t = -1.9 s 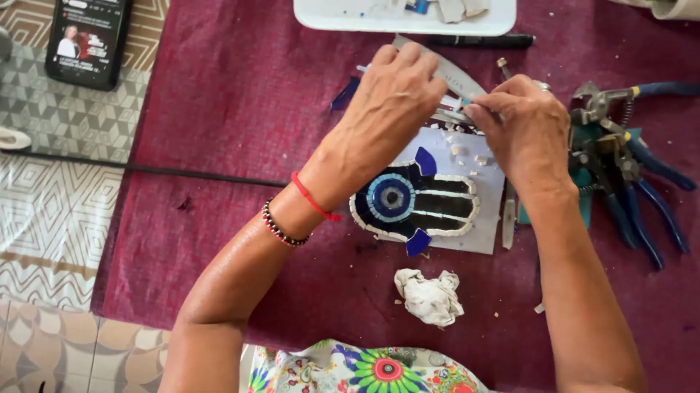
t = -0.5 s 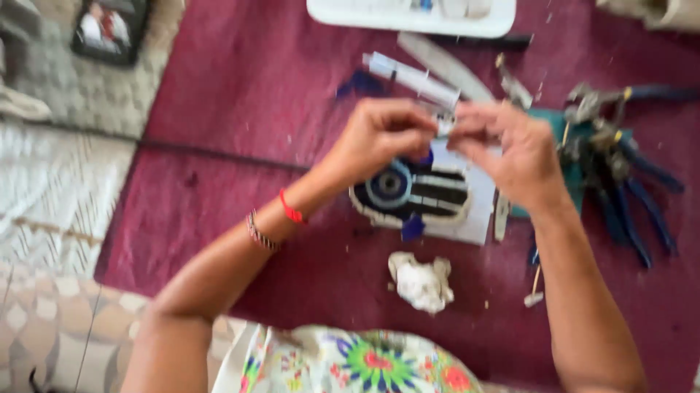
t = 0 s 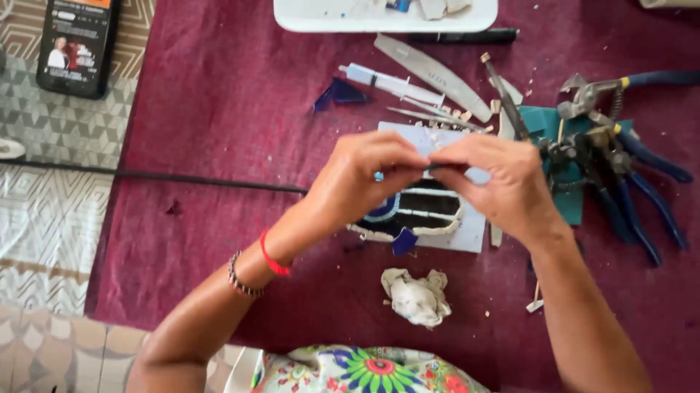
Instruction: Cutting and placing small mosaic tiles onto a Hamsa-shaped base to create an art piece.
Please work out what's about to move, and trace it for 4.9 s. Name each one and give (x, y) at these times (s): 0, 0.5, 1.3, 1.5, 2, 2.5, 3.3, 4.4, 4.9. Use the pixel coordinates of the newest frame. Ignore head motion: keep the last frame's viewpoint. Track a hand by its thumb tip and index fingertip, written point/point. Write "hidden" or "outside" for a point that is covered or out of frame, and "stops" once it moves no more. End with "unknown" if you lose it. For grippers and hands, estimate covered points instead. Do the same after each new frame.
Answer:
small teal tile: (433, 167) (425, 171) (421, 173) (420, 174) (418, 175) (414, 176) (416, 175) (418, 176) (424, 176)
left hand: (421, 173)/(428, 166) (357, 150)/(382, 129) (377, 183)/(407, 157) (379, 185)/(408, 160) (338, 171)/(358, 122) (358, 180)/(384, 139) (358, 159)/(361, 124) (385, 175)/(389, 155) (378, 189)/(396, 172)
right hand: (429, 169)/(427, 158) (433, 168)/(429, 166) (424, 178)/(419, 167) (424, 178)/(419, 167) (442, 175)/(441, 160) (429, 176)/(424, 163) (431, 176)/(427, 163) stops

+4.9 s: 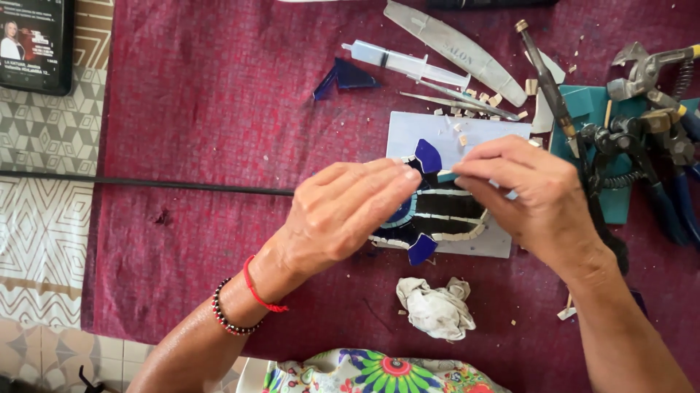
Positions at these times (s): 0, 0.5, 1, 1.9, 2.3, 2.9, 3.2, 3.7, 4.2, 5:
small teal tile: (446, 177) (464, 160) (470, 159) (444, 167) (477, 142) (480, 144) (462, 151) stops
dark blue glass strip: (324, 85) (324, 85) (324, 85) (324, 85) (324, 85) (347, 94) (358, 99) (375, 106) (391, 125) (420, 159)
triangular blue glass piece: (352, 76) (352, 76) (352, 76) (352, 76) (352, 76) (352, 76) (352, 76) (392, 99) (428, 85) (479, 143)
left hand: (394, 202)/(414, 180) (383, 210)/(409, 187) (385, 199)/(405, 185) (401, 196)/(415, 175) (396, 210)/(424, 190) (324, 98)/(311, 83) (361, 98)/(342, 69) (379, 126)/(380, 77) (353, 117)/(368, 99) (408, 146)/(424, 132)
right hand: (458, 181)/(454, 166) (471, 167)/(473, 152) (477, 169)/(479, 152) (452, 172)/(455, 158) (489, 144)/(490, 136) (490, 154)/(494, 136) (477, 157)/(469, 149) (401, 106)/(404, 92) (425, 99)/(433, 81) (487, 132)/(496, 99)

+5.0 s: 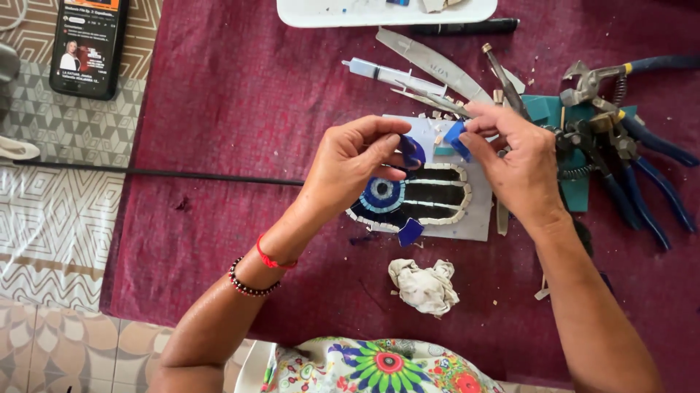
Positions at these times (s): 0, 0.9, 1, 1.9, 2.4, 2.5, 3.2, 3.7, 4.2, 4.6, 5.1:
dark blue glass strip: (407, 150) (424, 201) (423, 204) (408, 207) (409, 204) (408, 205) (402, 210) (425, 219) (417, 207) (416, 206) (412, 175)
left hand: (396, 137)/(410, 127) (418, 203)/(413, 203) (418, 207)/(415, 208) (378, 190)/(396, 161) (378, 189)/(396, 162) (376, 188)/(397, 164) (392, 204)/(407, 172) (403, 210)/(420, 196) (407, 213)/(415, 193) (417, 223)/(417, 186) (407, 183)/(406, 181)
right hand: (462, 129)/(468, 102) (439, 213)/(437, 209) (437, 217)/(433, 215) (417, 226)/(417, 220) (426, 221)/(424, 218) (418, 227)/(420, 221) (405, 236)/(411, 236) (436, 238)/(437, 235) (430, 219)/(433, 212) (425, 234)/(424, 231) (413, 237)/(414, 233)

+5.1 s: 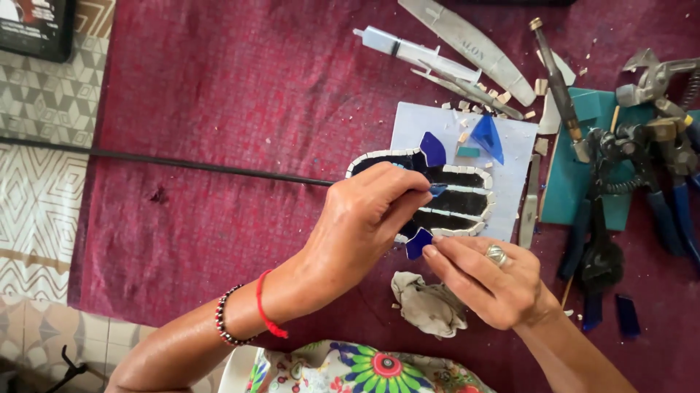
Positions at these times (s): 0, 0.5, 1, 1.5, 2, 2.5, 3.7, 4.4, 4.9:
dark blue glass strip: (435, 190) (432, 190) (428, 178) (434, 176) (435, 175) (435, 175) (450, 227) (430, 189) (433, 193)
crumpled white rag: (427, 303) (427, 303) (427, 303) (427, 303) (427, 303) (427, 303) (427, 303) (440, 280) (503, 281)
left hand: (426, 195)/(425, 192) (412, 190)/(421, 181) (424, 187)/(412, 184) (432, 181)/(417, 181) (433, 179)/(418, 180) (433, 179)/(421, 174) (456, 230)/(439, 223) (433, 193)/(421, 183) (435, 197)/(427, 188)
right hand: (426, 256)/(429, 252) (434, 254)/(433, 250) (439, 258)/(431, 249) (436, 258)/(429, 250) (433, 258)/(428, 252) (433, 258)/(428, 252) (460, 231)/(469, 229) (443, 300)/(443, 286) (528, 235)/(519, 239)

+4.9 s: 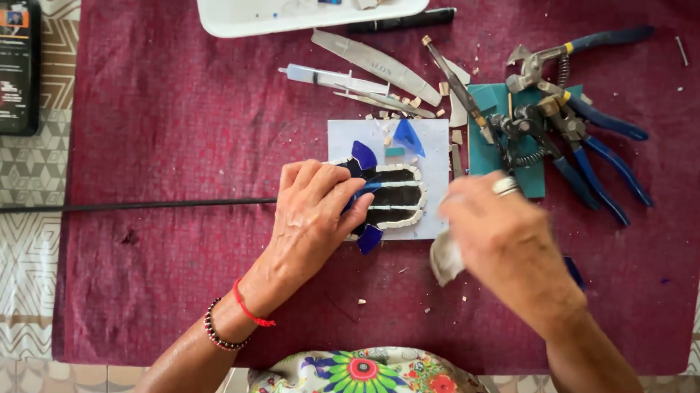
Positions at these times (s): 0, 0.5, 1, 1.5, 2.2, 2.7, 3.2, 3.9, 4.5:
dark blue glass strip: (369, 189) (370, 204) (368, 281) (356, 269) (355, 265) stops
crumpled white rag: (446, 255) (479, 207) stops
brass-ended glass cutter: (460, 91) (454, 67) (494, 141) (436, 312) (407, 308) (394, 310) (384, 317) stops
left hand: (371, 192)/(362, 186) (373, 206)/(363, 199) (367, 284)/(357, 282) (353, 271)/(344, 274) (349, 269)/(344, 273) (341, 266)/(342, 279) (334, 265)/(339, 287) (335, 262)/(339, 286) (331, 267)/(337, 290)
right hand: (456, 211)/(448, 216) (473, 109)/(477, 101) (482, 142)/(484, 127) (450, 305)/(421, 298) (431, 312)/(415, 311) (409, 314)/(403, 315) (382, 311)/(385, 316) (388, 319)/(391, 316) (380, 309)/(392, 320)

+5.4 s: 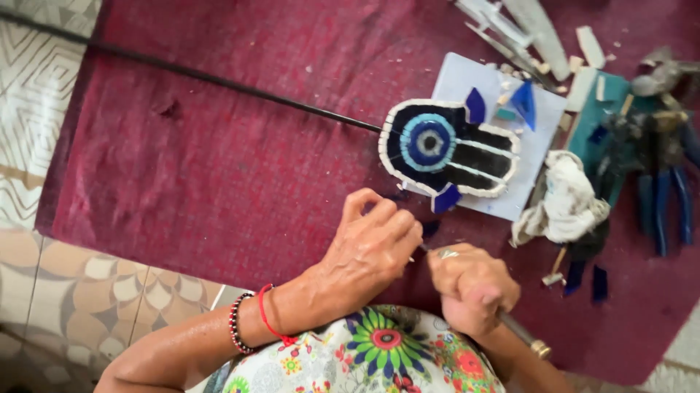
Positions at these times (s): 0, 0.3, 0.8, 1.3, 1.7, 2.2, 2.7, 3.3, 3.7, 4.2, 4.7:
dark blue glass strip: (430, 229) (440, 230) (519, 182) (572, 159) (654, 176) (613, 131) (549, 78) (531, 107) (543, 106) (538, 112) (539, 130)
brass-ended glass cutter: (487, 302) (540, 225) (558, 160) (544, 186) stops
blue-handled flat-jaw pliers: (669, 172) (669, 172) (669, 172) (669, 172) (657, 168) (679, 176) (603, 161) (567, 163) (574, 157) (574, 163) (569, 171)
left hand: (414, 232)/(408, 242) (432, 230)/(418, 236) (505, 191)/(512, 172) (569, 175)/(563, 151) (640, 181)/(643, 173) (597, 136)/(590, 131) (532, 85)/(525, 81) (515, 100)/(517, 97) (526, 108)/(528, 101) (532, 115)/(540, 110) (540, 139)/(561, 123)
right hand: (493, 294)/(473, 306) (516, 203)/(527, 215) (547, 182)/(585, 143) (571, 172)/(585, 156) (652, 186)/(688, 176) (664, 182)/(678, 195) (584, 172)/(600, 177) (558, 192)/(572, 199) (561, 186)/(578, 181) (559, 190)/(581, 192) (570, 184)/(595, 158)

